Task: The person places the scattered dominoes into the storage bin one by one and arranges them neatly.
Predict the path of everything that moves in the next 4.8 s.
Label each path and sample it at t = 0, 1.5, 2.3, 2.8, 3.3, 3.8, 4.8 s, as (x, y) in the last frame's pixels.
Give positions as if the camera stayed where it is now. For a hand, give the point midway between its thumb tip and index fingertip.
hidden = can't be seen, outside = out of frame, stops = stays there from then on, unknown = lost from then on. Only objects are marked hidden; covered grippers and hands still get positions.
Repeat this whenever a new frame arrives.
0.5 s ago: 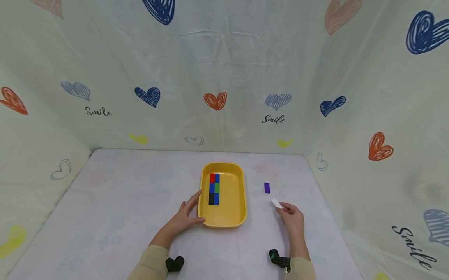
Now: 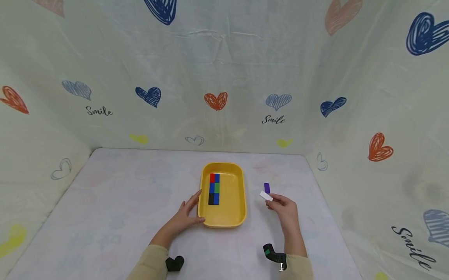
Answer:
white domino: (266, 196) (225, 196) (213, 201) (210, 207) (211, 206) (209, 200) (210, 209)
right hand: (267, 200) (221, 197) (209, 204) (207, 210) (207, 209) (206, 203) (207, 213)

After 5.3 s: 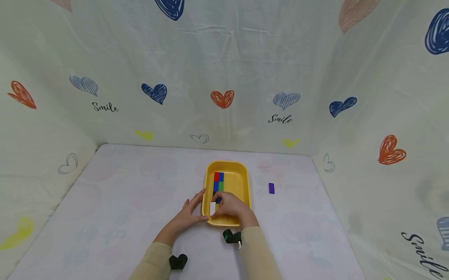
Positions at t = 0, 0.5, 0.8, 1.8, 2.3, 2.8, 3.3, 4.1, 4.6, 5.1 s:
right hand: (209, 212) (209, 214) (209, 215) (208, 218) (208, 217) (209, 218) (209, 217) (208, 215) (217, 201) (243, 191)

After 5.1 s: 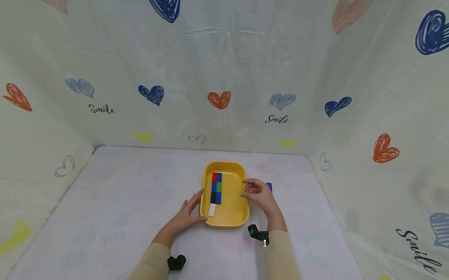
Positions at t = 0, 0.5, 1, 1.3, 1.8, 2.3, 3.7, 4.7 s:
purple domino: (269, 187) (269, 187) (269, 187) (270, 188) (269, 188) (268, 189) (257, 193) (226, 200)
right hand: (241, 190) (263, 193) (270, 193) (269, 191) (268, 190) (268, 190) (255, 195) (224, 201)

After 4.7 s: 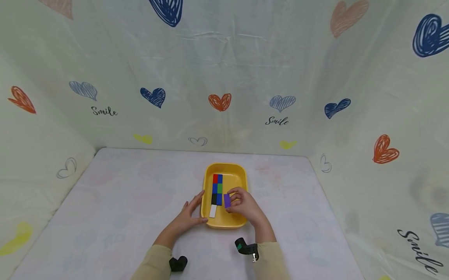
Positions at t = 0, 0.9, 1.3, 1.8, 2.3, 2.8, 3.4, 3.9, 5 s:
purple domino: (227, 201) (219, 205) (219, 206) (219, 210) stops
right hand: (225, 203) (216, 208) (216, 209) (216, 214) stops

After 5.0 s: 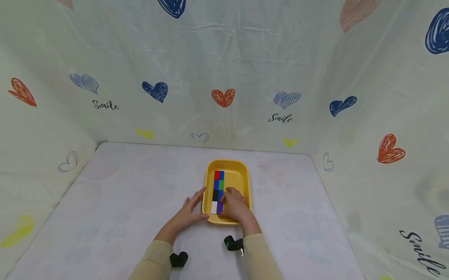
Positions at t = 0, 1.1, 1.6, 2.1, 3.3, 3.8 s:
right hand: (217, 212) (216, 211) (218, 210) (212, 202) (211, 200) (211, 198)

